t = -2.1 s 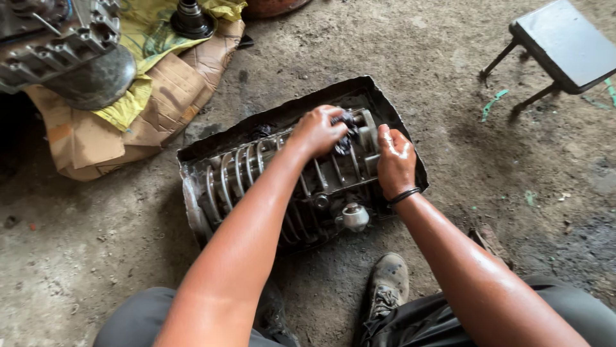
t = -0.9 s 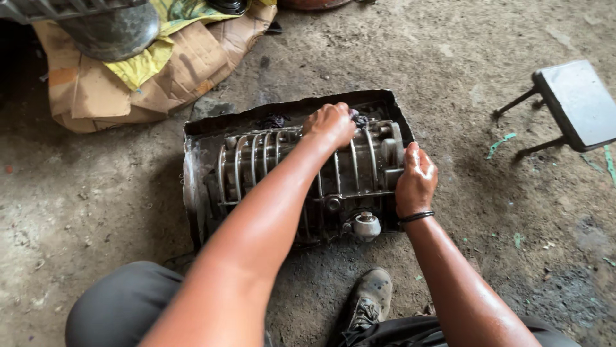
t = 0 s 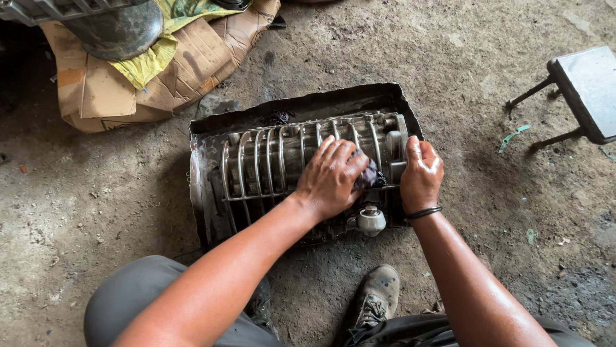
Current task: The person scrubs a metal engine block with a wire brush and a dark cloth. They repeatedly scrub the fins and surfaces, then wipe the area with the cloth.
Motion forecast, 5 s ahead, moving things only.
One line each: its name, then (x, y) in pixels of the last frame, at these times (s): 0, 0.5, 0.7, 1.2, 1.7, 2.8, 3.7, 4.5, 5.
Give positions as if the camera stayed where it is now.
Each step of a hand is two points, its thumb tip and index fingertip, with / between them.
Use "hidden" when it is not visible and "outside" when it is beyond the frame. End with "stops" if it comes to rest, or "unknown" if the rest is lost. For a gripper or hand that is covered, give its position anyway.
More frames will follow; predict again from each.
dark purple cloth: (368, 173) (358, 123) (356, 118) (374, 149) (344, 101) (314, 116) (320, 162) (278, 150) (278, 150)
finned metal engine block: (314, 173) (315, 174) (314, 174) (312, 174) (317, 173) (316, 172) (332, 168) (342, 166) (329, 172)
left hand: (359, 180)/(361, 155) (349, 132)/(339, 116) (350, 123)/(337, 111) (360, 160)/(365, 146) (320, 104)/(326, 96) (310, 119)/(308, 118) (304, 185)/(302, 168) (198, 168)/(194, 166) (211, 252)/(210, 243)
right hand: (413, 137)/(405, 157) (405, 152)/(398, 156) (400, 152)/(399, 160) (400, 148)/(399, 162) (399, 146)/(402, 162) (400, 144)/(401, 166) (409, 144)/(402, 158) (418, 136)/(414, 155) (412, 143)/(414, 164)

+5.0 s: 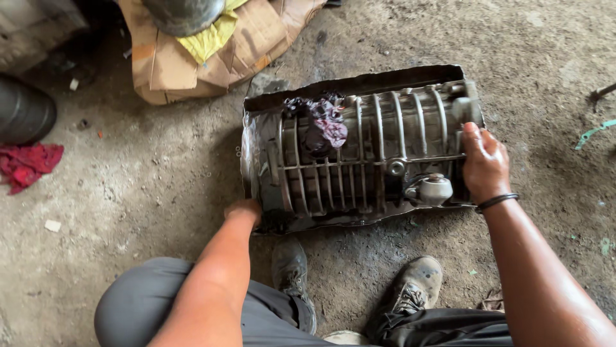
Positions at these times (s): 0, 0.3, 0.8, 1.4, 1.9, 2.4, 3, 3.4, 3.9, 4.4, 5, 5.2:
black-handled wire brush: hidden hidden (240, 140) (371, 107) (368, 87) (366, 90) (371, 97) (371, 102) (366, 104) (385, 109) (383, 84) (378, 86)
finned metal engine block: (373, 151) (373, 152) (377, 152) (373, 150) (374, 146) (374, 150) (366, 152) (363, 152) (351, 156) (360, 156) (361, 147) (359, 148)
left hand: (251, 218)/(251, 210) (254, 223)/(253, 217) (222, 149)/(217, 142) (361, 161)/(355, 114) (359, 160)/(355, 101) (361, 146)/(352, 95) (363, 150)/(352, 118) (385, 163)/(372, 117) (372, 159)/(371, 117) (355, 147)/(337, 112) (351, 140)/(338, 108) (351, 140)/(338, 107)
right hand: (471, 125)/(470, 149) (469, 127)/(467, 150) (472, 124)/(468, 148) (469, 124)/(469, 150) (473, 120)/(469, 148) (466, 122)/(464, 148) (456, 129)/(471, 132) (453, 122)/(477, 117) (378, 157)/(380, 117) (399, 153)/(415, 132) (393, 116)/(396, 90) (389, 114)/(388, 85)

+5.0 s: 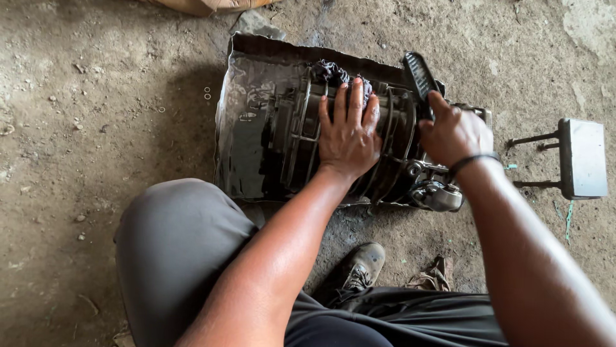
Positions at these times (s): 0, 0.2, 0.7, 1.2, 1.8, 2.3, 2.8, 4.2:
black-handled wire brush: (424, 89) (422, 89) (434, 104) (464, 127) (463, 122) (463, 103) (435, 97) (445, 118)
finned metal engine block: (381, 143) (381, 143) (377, 146) (380, 157) (384, 152) (383, 152) (382, 152) (374, 153)
left hand: (371, 132)/(371, 94) (372, 132)/(371, 93) (370, 132)/(369, 95) (391, 137)/(384, 100) (412, 152)/(407, 115) (411, 151)/(406, 114) (411, 156)/(408, 116) (412, 154)/(406, 119)
right hand: (423, 123)/(430, 100) (425, 121)/(429, 92) (436, 141)/(445, 112) (476, 158)/(485, 137) (465, 170)/(482, 132) (464, 144)/(474, 111) (440, 119)/(441, 108) (449, 157)/(452, 147)

